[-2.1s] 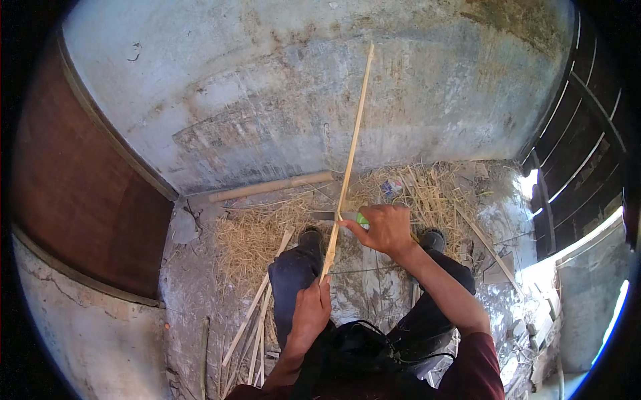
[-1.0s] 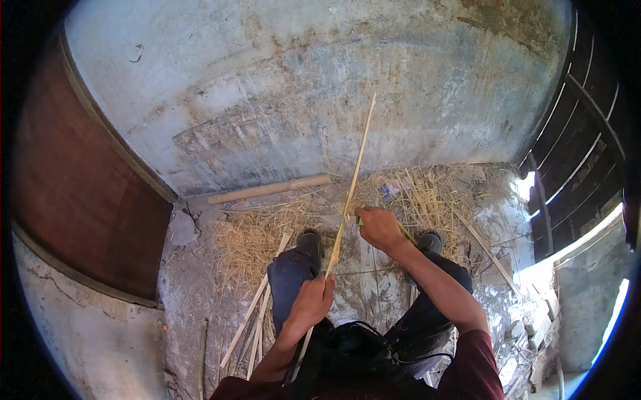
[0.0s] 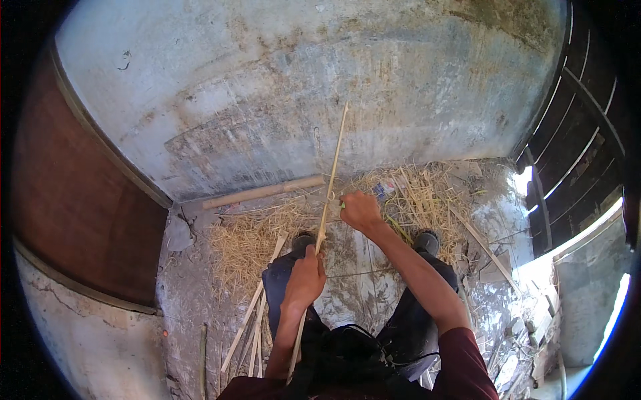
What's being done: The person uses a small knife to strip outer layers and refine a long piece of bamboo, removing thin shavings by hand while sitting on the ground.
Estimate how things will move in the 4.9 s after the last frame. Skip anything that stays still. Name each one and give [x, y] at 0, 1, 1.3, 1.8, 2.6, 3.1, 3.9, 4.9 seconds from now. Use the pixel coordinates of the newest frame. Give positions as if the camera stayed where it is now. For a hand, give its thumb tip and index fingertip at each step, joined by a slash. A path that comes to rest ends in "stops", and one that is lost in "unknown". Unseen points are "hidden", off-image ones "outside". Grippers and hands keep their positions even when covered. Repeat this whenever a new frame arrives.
long flat bamboo strip: [322, 228] [327, 219] [323, 222] [313, 215] [350, 220] [339, 206] [301, 211] [326, 188]
small green-handled knife: [343, 204] [350, 182] [349, 188] [329, 218] [379, 175] [373, 173] [393, 185] [360, 189]
left hand: [321, 256]/[315, 256] [323, 251]/[318, 249] [316, 254]/[313, 253] [304, 266]/[305, 265] [326, 293]/[324, 289] [323, 294]/[316, 288] [295, 269]/[299, 280] [295, 264]/[310, 279]
right hand: [345, 208]/[345, 204] [353, 187]/[357, 183] [352, 193]/[355, 189] [335, 219]/[332, 212] [368, 179]/[368, 178] [349, 185]/[350, 180] [381, 200]/[392, 170] [353, 191]/[366, 181]

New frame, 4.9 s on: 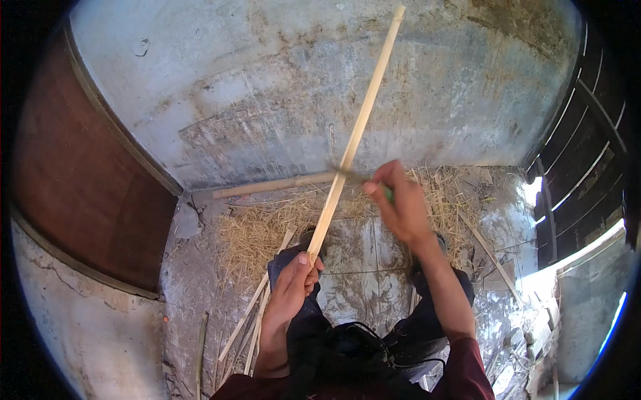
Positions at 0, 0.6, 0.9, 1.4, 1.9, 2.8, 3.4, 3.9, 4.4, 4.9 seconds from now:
long flat bamboo strip: [339, 182] [339, 183] [339, 183] [335, 182] [337, 183] [336, 186] [339, 198] [333, 197] [333, 201] [336, 202]
small green-handled knife: [373, 184] [330, 230] [332, 225] [328, 227] [336, 215] [340, 218] [343, 208] stops
left hand: [303, 255]/[317, 271] [317, 261]/[317, 267] [322, 262]/[316, 261] [319, 263]/[313, 261] [323, 261]/[317, 260] [321, 257]/[316, 260] [329, 246]/[324, 253] stops
right hand: [366, 185]/[379, 176] [320, 237]/[342, 230] [320, 231]/[346, 229] [320, 232]/[340, 230] [325, 219]/[343, 219] [345, 222]/[349, 214] [352, 211]/[356, 212] [344, 205]/[350, 207] [339, 210]/[343, 208] [345, 210]/[348, 207]

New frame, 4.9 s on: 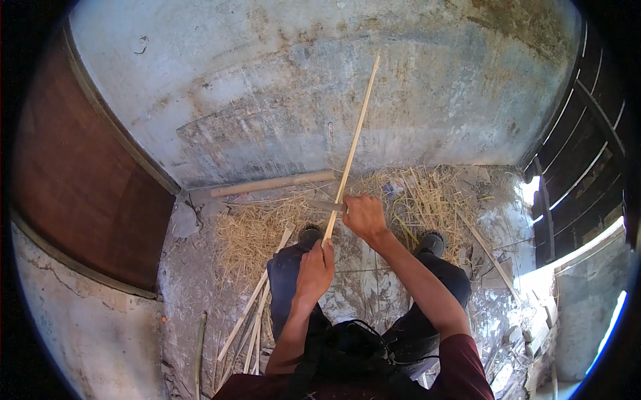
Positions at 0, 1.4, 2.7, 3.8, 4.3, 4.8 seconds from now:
long flat bamboo strip: [338, 200] [342, 216] [346, 218] [353, 230] [360, 250] [352, 254]
small green-handled knife: [342, 208] [355, 199] [367, 194] [394, 166] [422, 164] [418, 170]
left hand: [330, 244]/[327, 251] [333, 255]/[329, 262] [330, 265]/[323, 272] [323, 290]/[314, 293] [311, 319]/[300, 320] [300, 325]/[289, 326]
right hand: [346, 208]/[349, 205] [362, 203]/[364, 203] [374, 193]/[377, 192] [400, 175]/[403, 175] [425, 173]/[429, 175] [420, 176]/[425, 178]

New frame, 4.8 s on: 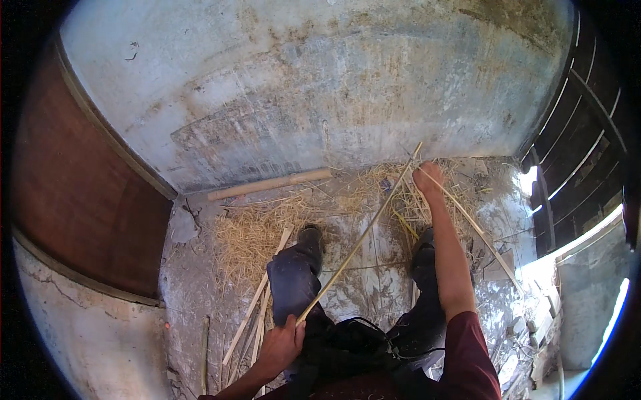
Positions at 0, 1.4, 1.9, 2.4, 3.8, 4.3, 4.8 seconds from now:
long flat bamboo strip: [354, 252] [314, 222] [347, 208] [378, 203] [369, 192] stops
small green-handled knife: [417, 165] [424, 177] [391, 164] [423, 147] [367, 214] [363, 234] [359, 248]
left hand: [305, 325]/[294, 327] [290, 279]/[291, 291] [325, 261]/[327, 275] [342, 276]/[341, 265] [322, 268]/[332, 292] [326, 273]/[328, 288] [330, 277]/[325, 287]
right hand: [419, 171]/[424, 172] [422, 180]/[424, 180] [384, 172]/[380, 175] [394, 153]/[393, 154] [365, 228]/[375, 209] [360, 246]/[370, 231] [356, 260]/[365, 247]

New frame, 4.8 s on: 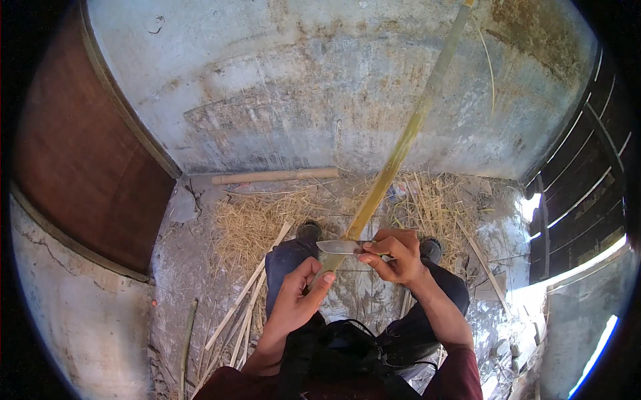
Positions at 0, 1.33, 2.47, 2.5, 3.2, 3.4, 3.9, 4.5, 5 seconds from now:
long flat bamboo strip: [375, 196] [373, 186] [352, 180] [352, 180] [350, 183] [348, 183] [348, 185] [355, 198] [356, 196]
small green-handled knife: [363, 248] [365, 238] [378, 227] [378, 227] [374, 221] [373, 221] [377, 213] [445, 190] [397, 209]
left hand: [330, 275]/[323, 284] [325, 267]/[327, 293] [314, 268]/[315, 293] [314, 269]/[315, 293] [311, 272]/[314, 292] [309, 273]/[311, 292] [311, 277]/[312, 293] [307, 284]/[309, 302] [304, 283]/[305, 305]
right hand: [357, 260]/[368, 248] [361, 248]/[370, 243] [373, 233]/[384, 235] [374, 233]/[385, 234] [374, 227]/[385, 229] [376, 226]/[388, 228] [388, 212]/[400, 218] [436, 185]/[440, 192] [396, 214]/[404, 215]

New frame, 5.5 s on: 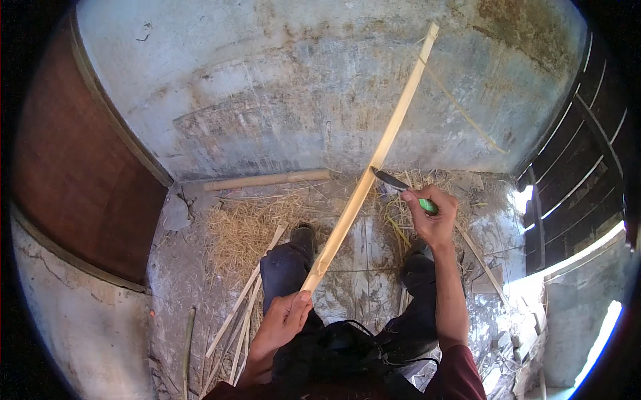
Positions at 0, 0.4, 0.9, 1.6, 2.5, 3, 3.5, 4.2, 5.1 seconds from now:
long flat bamboo strip: [356, 201] [352, 205] [357, 217] [353, 219] [330, 201] [333, 200] [334, 197] [350, 204] [357, 199]
small green-handled knife: [409, 191] [409, 184] [445, 165] [415, 189] [391, 209] [377, 197] [377, 195] [398, 189] [407, 186]
left hand: [305, 293]/[306, 315] [303, 296]/[305, 316] [301, 306]/[302, 328] [308, 287]/[307, 309] [304, 276]/[305, 289] [306, 278]/[303, 291] [301, 276]/[303, 293] [311, 276]/[312, 293] [314, 276]/[316, 294]
right hand: [405, 194]/[414, 198] [406, 186]/[415, 192] [444, 168]/[448, 172] [413, 196]/[423, 185] [381, 215]/[389, 207] [380, 201]/[383, 196] [385, 202]/[386, 192] [405, 194]/[407, 190] [413, 191]/[418, 180]

